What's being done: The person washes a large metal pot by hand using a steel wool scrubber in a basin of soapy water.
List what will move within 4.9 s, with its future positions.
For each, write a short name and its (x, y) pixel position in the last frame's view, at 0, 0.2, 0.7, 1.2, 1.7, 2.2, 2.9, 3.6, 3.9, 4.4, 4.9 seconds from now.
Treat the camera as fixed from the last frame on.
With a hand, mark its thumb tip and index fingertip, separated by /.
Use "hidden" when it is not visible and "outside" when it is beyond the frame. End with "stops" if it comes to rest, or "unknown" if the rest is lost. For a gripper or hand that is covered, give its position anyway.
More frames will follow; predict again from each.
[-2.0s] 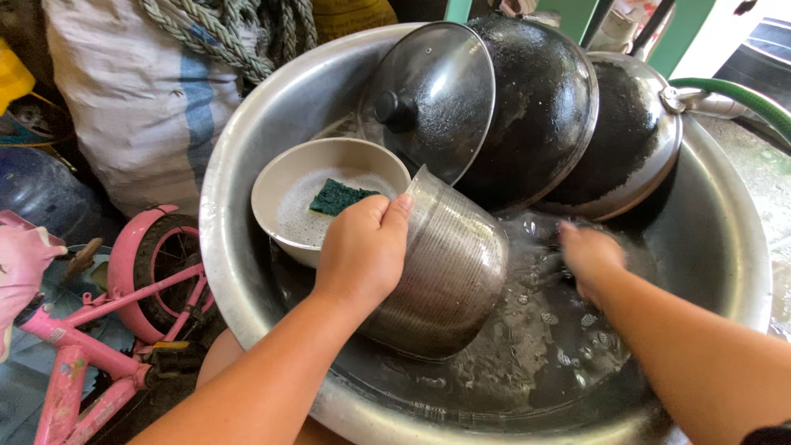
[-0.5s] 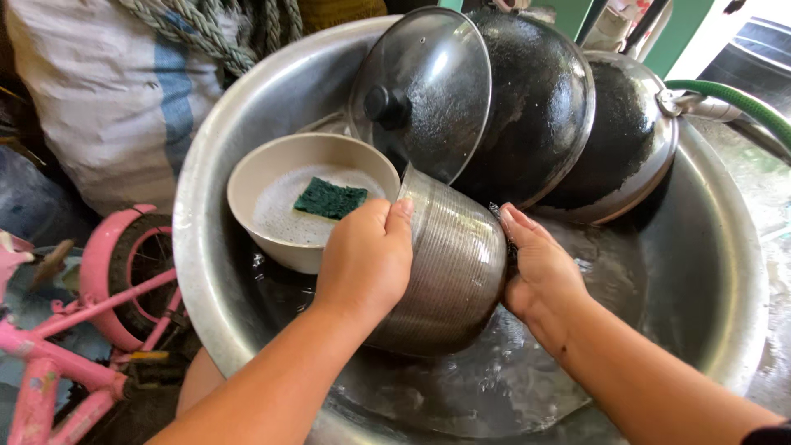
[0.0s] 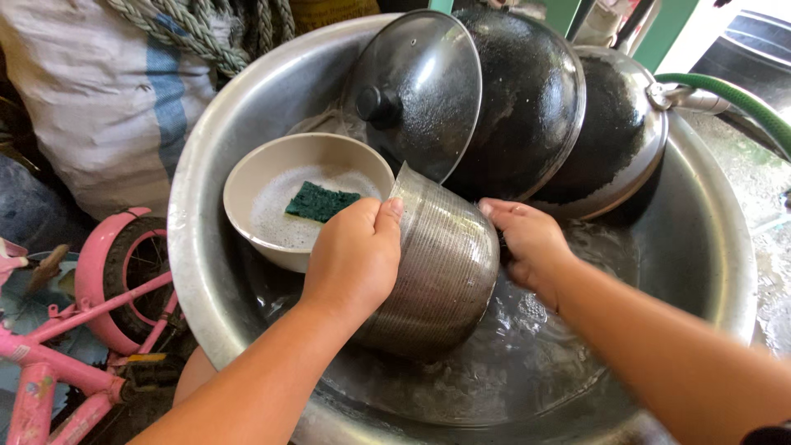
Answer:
ribbed metal pot: (424, 269) (422, 275) (419, 271) (409, 292) (413, 283) (411, 293) (414, 307) (435, 287) (442, 274) (399, 268) (402, 274)
steel wool scrubber: (498, 235) (542, 240) (473, 202) (404, 217) (419, 203) (433, 221) (454, 249) (486, 212) (557, 267) (471, 230) (469, 242)
left hand: (396, 200)/(381, 247) (396, 200)/(384, 242) (385, 190)/(382, 237) (378, 184)/(389, 222) (375, 183)/(383, 223) (355, 299)/(353, 289) (432, 183)/(425, 210) (430, 176)/(429, 206) (427, 173)/(434, 208) (390, 165)/(379, 194) (401, 184)/(410, 166)
right hand: (496, 217)/(490, 214) (540, 240)/(550, 237) (476, 218)/(467, 198) (410, 212)/(403, 192) (438, 207)/(426, 182) (412, 199)/(395, 194) (473, 260)/(459, 222) (496, 210)/(484, 215) (555, 230)/(544, 243) (489, 234)/(478, 214) (485, 239)/(473, 225)

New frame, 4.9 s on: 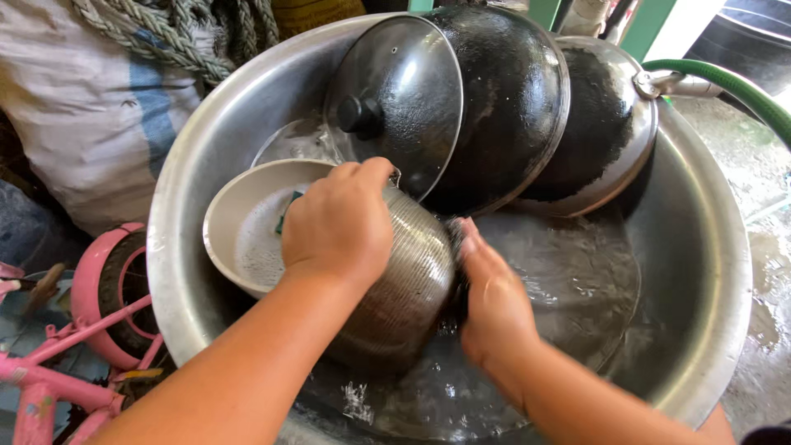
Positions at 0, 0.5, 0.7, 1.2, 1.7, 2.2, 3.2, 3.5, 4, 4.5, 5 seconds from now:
steel wool scrubber: (455, 244) (451, 229) (453, 241) (455, 248) (482, 272) (448, 230) (427, 206) (428, 219) (418, 211) (429, 211) (440, 211)
left hand: (375, 191)/(385, 171) (371, 193)/(387, 186) (374, 189)/(388, 180) (371, 179)/(384, 178) (370, 183)/(383, 183) (369, 180)/(375, 177) (368, 171)/(347, 153) (368, 174)/(346, 154) (369, 174)/(348, 159) (371, 172)/(353, 156) (366, 166)/(352, 148)
right hand: (470, 240)/(459, 225) (465, 226)/(451, 213) (467, 246)/(456, 230) (462, 242)/(452, 221) (481, 251)/(468, 253) (467, 224)/(448, 214) (431, 217)/(427, 205) (434, 229)/(432, 212) (428, 225)/(423, 206) (480, 248)/(468, 251) (445, 219)/(438, 199)

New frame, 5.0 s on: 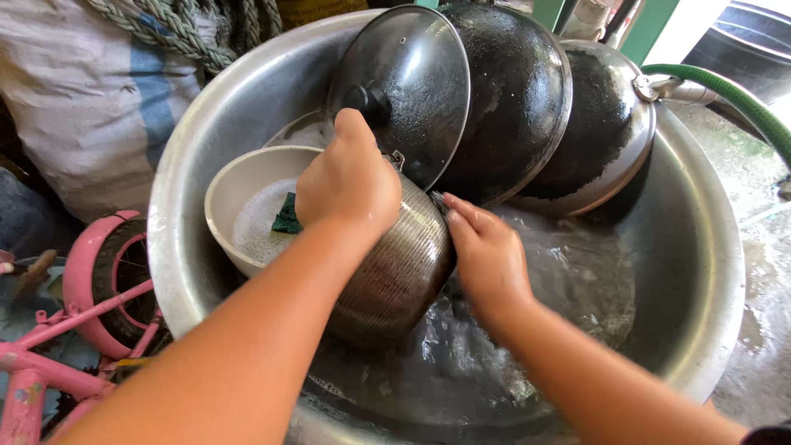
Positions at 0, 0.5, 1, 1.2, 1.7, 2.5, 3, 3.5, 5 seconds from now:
ribbed metal pot: (386, 262) (381, 258) (395, 266) (376, 255) (357, 244) (351, 239) (355, 239) (352, 246) (370, 241)
steel wool scrubber: (440, 206) (417, 171) (508, 272) (477, 222) (416, 212) (421, 184) (403, 186) hidden (527, 248)
left hand: (369, 160)/(356, 142) (348, 195)/(339, 216) (371, 166)/(365, 188) (356, 144)/(348, 170) (333, 135)/(323, 161) (323, 136)/(312, 157) (339, 130)/(335, 135) (370, 163)/(378, 149) (372, 156)/(384, 147)
right hand: (445, 214)/(438, 194) (430, 195)/(423, 180) (509, 230)/(494, 235) (490, 216)/(477, 207) (447, 205)/(436, 184) (438, 190)/(428, 172) (417, 192)/(409, 173) (420, 196)/(415, 171) (547, 243)/(532, 251)

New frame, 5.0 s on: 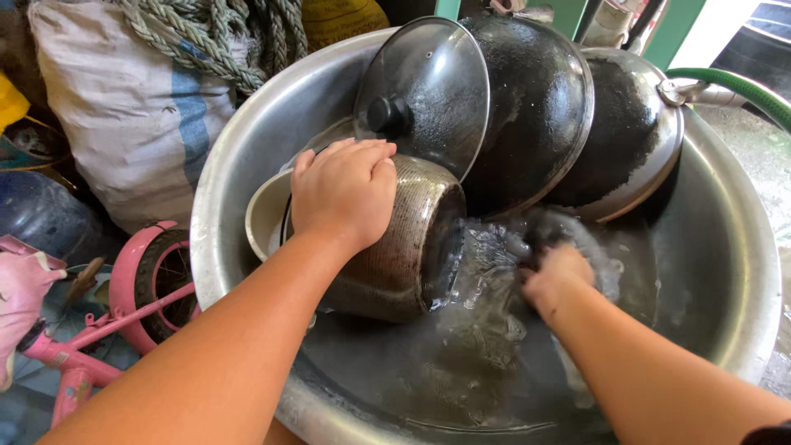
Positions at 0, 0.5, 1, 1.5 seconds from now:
ribbed metal pot: (381, 241) (370, 242) (366, 251) (372, 248)
steel wool scrubber: (539, 247) (460, 205) (401, 190) (444, 179)
right hand: (559, 240)/(545, 249) (471, 181)/(464, 180) (419, 190)/(412, 169) (445, 179)/(440, 161)

